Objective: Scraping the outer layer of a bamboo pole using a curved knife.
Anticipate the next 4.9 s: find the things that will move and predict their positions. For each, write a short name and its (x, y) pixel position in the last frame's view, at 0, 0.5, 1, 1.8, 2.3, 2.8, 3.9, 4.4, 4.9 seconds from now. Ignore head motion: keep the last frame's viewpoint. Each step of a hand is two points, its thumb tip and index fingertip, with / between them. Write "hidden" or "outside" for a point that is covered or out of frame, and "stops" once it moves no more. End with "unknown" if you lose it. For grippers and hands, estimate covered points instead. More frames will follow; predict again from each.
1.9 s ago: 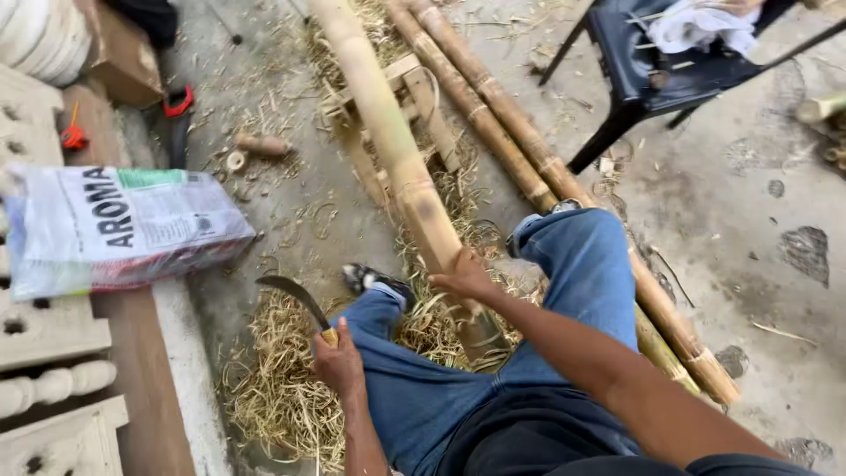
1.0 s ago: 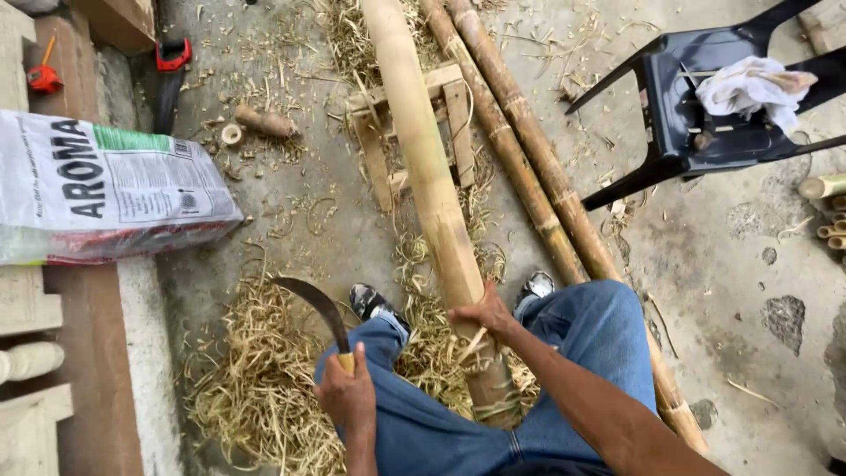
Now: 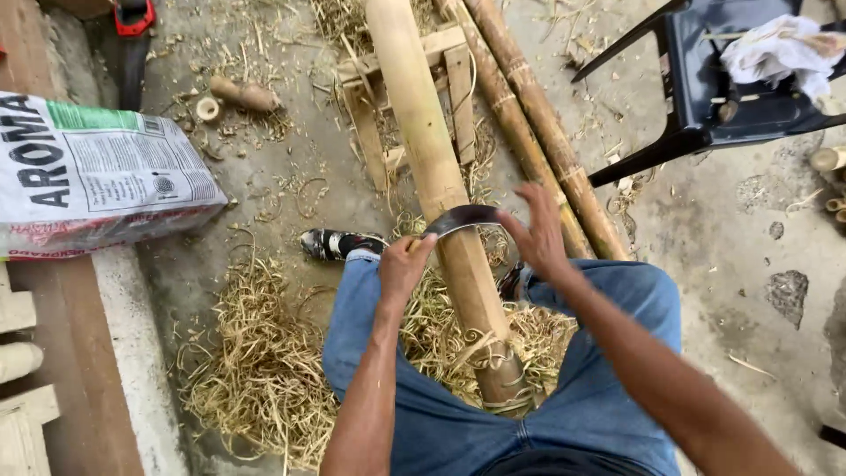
curved knife with yellow handle: (451, 221) (433, 135) (453, 202) (465, 245) (462, 195) (504, 348) (444, 211) (483, 347) (436, 192)
left hand: (432, 237)/(421, 250) (419, 147)/(399, 158) (442, 217)/(422, 225) (450, 262)/(439, 268) (448, 209)/(430, 212) (497, 361)/(479, 363) (435, 226)/(414, 222) (474, 356)/(463, 353) (425, 206)/(411, 206)
right hand: (498, 217)/(518, 190) (451, 136)/(470, 140) (472, 203)/(485, 207) (490, 243)/(498, 243) (486, 194)/(491, 199) (530, 346)/(539, 343) (462, 210)/(486, 209) (515, 347)/(530, 347) (460, 186)/(475, 188)

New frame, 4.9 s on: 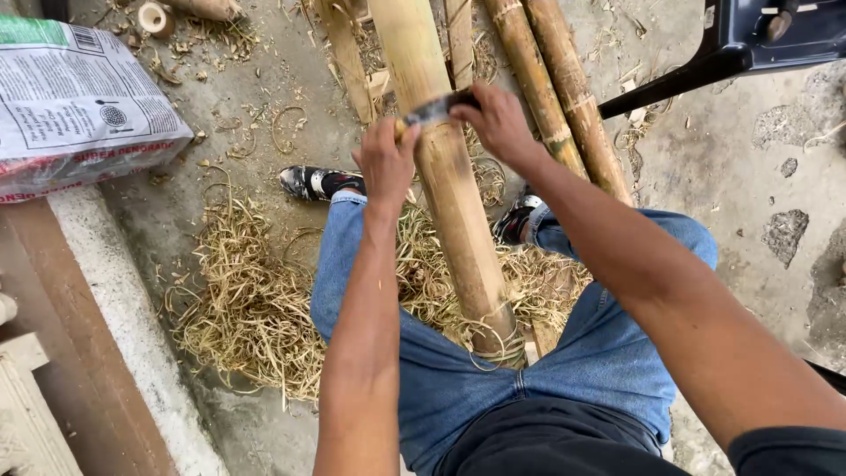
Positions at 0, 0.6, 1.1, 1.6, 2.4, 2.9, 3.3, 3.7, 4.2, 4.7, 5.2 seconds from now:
curved knife with yellow handle: (428, 112) (451, 172) (470, 282) (424, 91) (471, 265) (426, 99) (429, 117) (454, 215) (441, 167) (424, 115) (462, 271)
left hand: (417, 128)/(401, 129) (442, 189)/(419, 183) (463, 292)/(449, 285) (416, 107)/(398, 103) (455, 273)/(443, 270) (409, 111)/(397, 114) (414, 131)/(400, 131) (442, 225)/(429, 223) (426, 178)/(413, 180) (405, 130)/(394, 135) (449, 285)/(436, 277)
right hand: (454, 105)/(470, 109) (472, 173)/(496, 169) (499, 280)/(521, 279) (448, 90)/(472, 86) (499, 258)/(520, 258) (450, 95)/(466, 95) (452, 118)/(472, 118) (480, 216)/(496, 214) (463, 165)/(474, 164) (447, 117)/(470, 116) (489, 283)/(502, 277)

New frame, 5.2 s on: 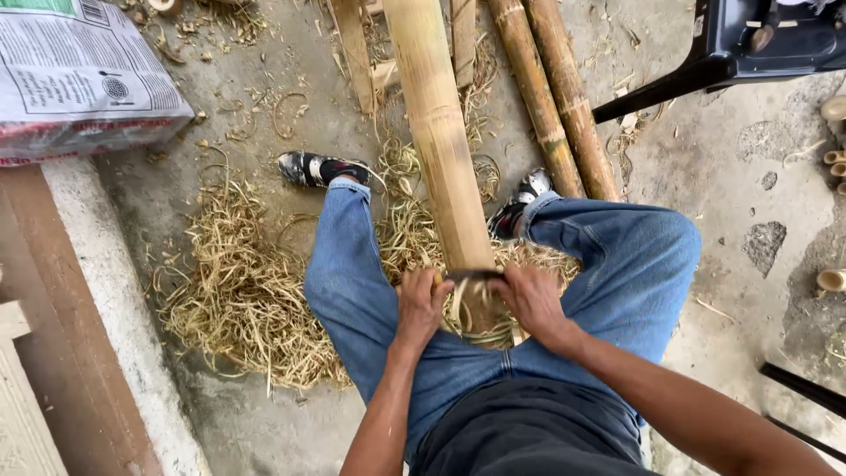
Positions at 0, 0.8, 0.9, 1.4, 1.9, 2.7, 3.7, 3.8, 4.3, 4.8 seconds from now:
curved knife with yellow handle: (465, 275) (419, 127) (420, 153) (455, 247) (438, 113) (477, 267) (444, 277) (440, 278) (391, 248) (349, 171)
pale scraped bamboo pole: (435, 116) (435, 116) (435, 116) (435, 116) (435, 116) (435, 116) (436, 80) (435, 85) (435, 120) (437, 101)
left hand: (451, 289)/(438, 280) (405, 140)/(392, 137) (405, 168)/(392, 162) (439, 256)/(430, 256) (422, 125)/(408, 133) (469, 277)/(454, 272) (439, 238)/(451, 238) (435, 244)/(450, 241) (417, 256)/(415, 265) (350, 228)/(352, 240)
right hand: (492, 288)/(505, 283) (440, 129)/(460, 129) (440, 155)/(462, 151) (482, 252)/(492, 250) (463, 114)/(468, 117) (503, 271)/(516, 266) (433, 220)/(477, 202) (434, 219)/(478, 191) (435, 231)/(469, 211) (544, 183)/(548, 183)

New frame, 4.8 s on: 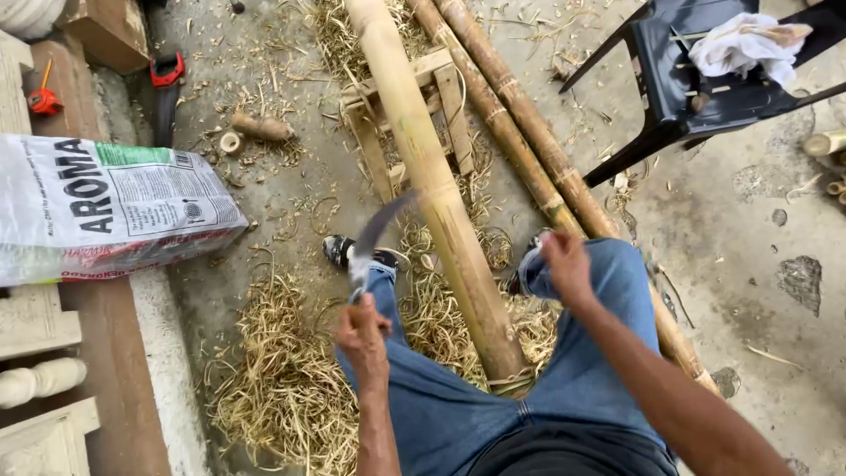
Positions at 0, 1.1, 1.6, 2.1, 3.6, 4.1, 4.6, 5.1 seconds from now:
curved knife with yellow handle: (362, 249) (430, 171) (463, 251) (467, 265) (450, 242) (437, 186) (483, 317) (425, 182)
left hand: (366, 298)/(371, 309) (420, 183)/(403, 192) (456, 263)/(437, 270) (459, 281)/(442, 289) (439, 257)/(429, 268) (426, 201)/(410, 201) (474, 328)/(459, 327) (412, 195)/(402, 197)
right hand: (545, 236)/(552, 235) (448, 166)/(462, 167) (485, 248)/(498, 250) (490, 265)/(495, 261) (471, 236)/(483, 237) (454, 187)/(469, 183) (510, 314)/(519, 312) (442, 178)/(455, 178)

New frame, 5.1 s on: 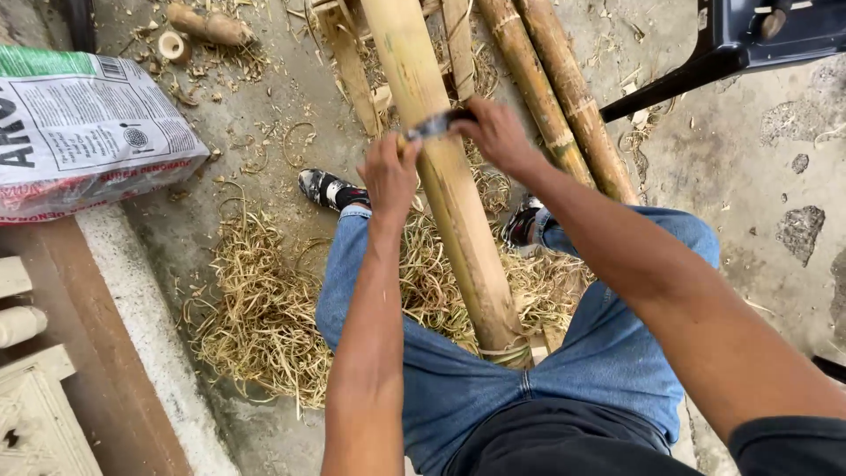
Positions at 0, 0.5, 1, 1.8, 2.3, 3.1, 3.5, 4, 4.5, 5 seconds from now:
curved knife with yellow handle: (431, 127) (444, 156) (485, 299) (429, 129) (467, 247) (426, 116) (460, 216) (457, 222) (428, 142) (478, 292)
left hand: (416, 142)/(404, 144) (431, 173)/(415, 173) (476, 310)/(459, 300) (418, 145)/(399, 145) (455, 260)/(442, 258) (415, 134)/(399, 137) (447, 229)/(432, 219) (442, 233)/(432, 234) (418, 158)/(403, 157) (466, 300)/(452, 295)
right hand: (452, 124)/(465, 123) (464, 156)/(483, 156) (511, 301)/(527, 297) (453, 129)/(472, 126) (492, 245)/(509, 244) (448, 122)/(474, 113) (484, 217)/(505, 214) (482, 220)/(497, 220) (456, 138)/(477, 137) (505, 297)/(526, 296)

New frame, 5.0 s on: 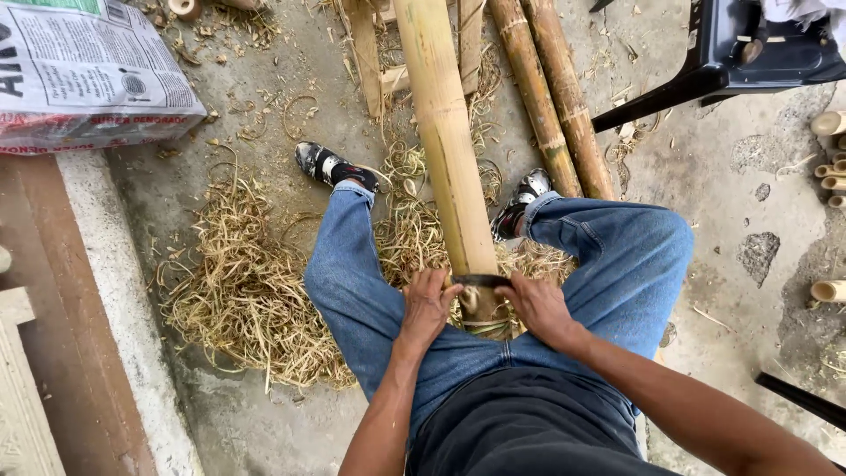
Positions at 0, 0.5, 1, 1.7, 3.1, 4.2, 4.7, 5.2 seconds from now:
curved knife with yellow handle: (472, 279) (387, 210) (402, 233) (440, 145) (453, 197) (466, 275) (428, 97) (439, 148)
left hand: (461, 285)/(447, 280) (402, 240)/(421, 247) (413, 269)/(431, 274) (426, 161)/(412, 176) (437, 211)/(426, 217) (447, 283)/(433, 271) (411, 114)/(400, 123) (425, 163)/(408, 163)
right hand: (498, 287)/(518, 287) (463, 238)/(501, 221) (443, 266)/(480, 234) (466, 130)/(478, 117) (480, 196)/(492, 198) (494, 282)/(507, 280) (459, 91)/(475, 90) (467, 150)/(490, 149)

